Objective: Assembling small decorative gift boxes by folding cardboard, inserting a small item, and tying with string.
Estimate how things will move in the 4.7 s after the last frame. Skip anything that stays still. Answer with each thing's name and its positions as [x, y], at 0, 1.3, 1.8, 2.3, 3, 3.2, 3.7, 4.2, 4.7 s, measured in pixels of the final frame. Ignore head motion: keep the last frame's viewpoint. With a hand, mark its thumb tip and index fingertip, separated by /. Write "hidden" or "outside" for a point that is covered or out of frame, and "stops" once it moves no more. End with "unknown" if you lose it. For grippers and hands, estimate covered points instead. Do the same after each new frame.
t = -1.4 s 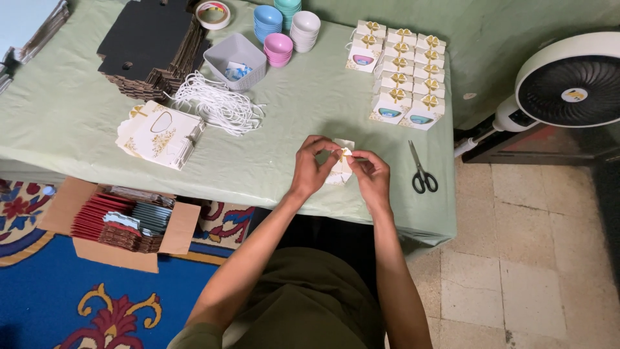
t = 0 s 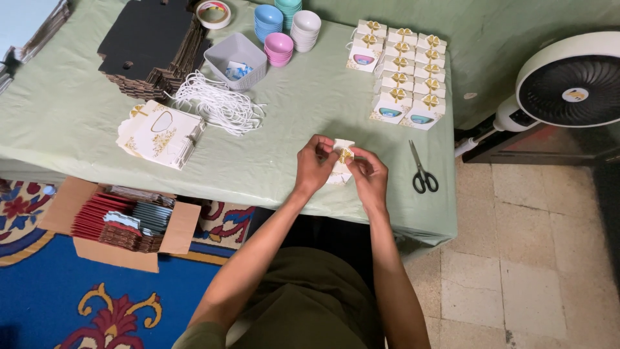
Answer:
left hand: [337, 153]/[333, 147] [338, 144]/[336, 143] [338, 143]/[337, 139] [342, 145]/[338, 141] [328, 151]/[320, 153] [331, 152]/[324, 157] [331, 151]/[323, 165] [330, 148]/[323, 163] [334, 155]/[323, 153]
right hand: [346, 160]/[351, 150] [352, 144]/[355, 143] [348, 160]/[354, 158] [348, 160]/[354, 157] [356, 160]/[360, 153] [359, 153]/[363, 150] [363, 154]/[361, 168] [362, 151]/[359, 163] [361, 153]/[363, 166]

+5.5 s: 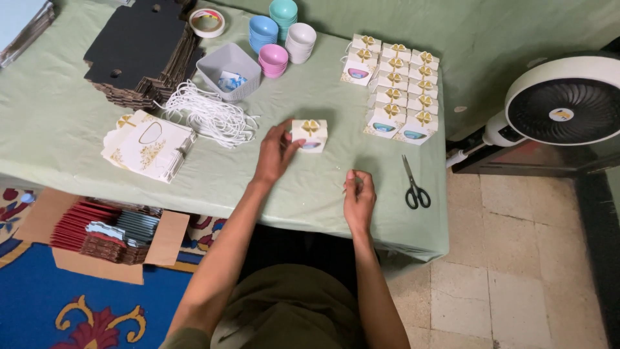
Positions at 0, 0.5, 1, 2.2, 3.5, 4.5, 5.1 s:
white and gold gift box with pink bowl: [309, 135] [336, 97] [355, 81] [361, 79] stops
left hand: [303, 140]/[291, 122] [330, 96]/[321, 78] [350, 81]/[341, 58] [347, 26]/[347, 32] [345, 102]/[341, 92] [395, 103]/[380, 96] [331, 160]/[329, 150]
right hand: [352, 174]/[351, 175] [404, 140]/[413, 141] [367, 84]/[383, 68] [458, 60]/[445, 65] [479, 100]/[456, 102] [458, 109]/[445, 101] [380, 152]/[378, 152]

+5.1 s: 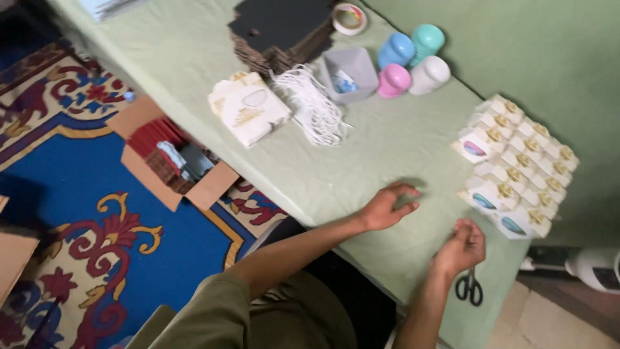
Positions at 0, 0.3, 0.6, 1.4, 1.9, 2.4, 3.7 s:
flat white and gold box blank: [248, 106] [248, 106] [248, 106] [263, 96] [290, 93] [385, 162] [402, 202]
left hand: [418, 204]/[419, 192] [294, 149]/[304, 152] [245, 114]/[238, 119] [244, 114]/[240, 114] [235, 114]/[225, 112] [377, 172]/[358, 138] [398, 254]/[407, 174]
right hand: [468, 221]/[466, 220] [368, 160]/[373, 159] [286, 112]/[292, 106] [281, 103]/[291, 102] [309, 105]/[314, 104] [387, 191]/[394, 192] [424, 192]/[430, 179]

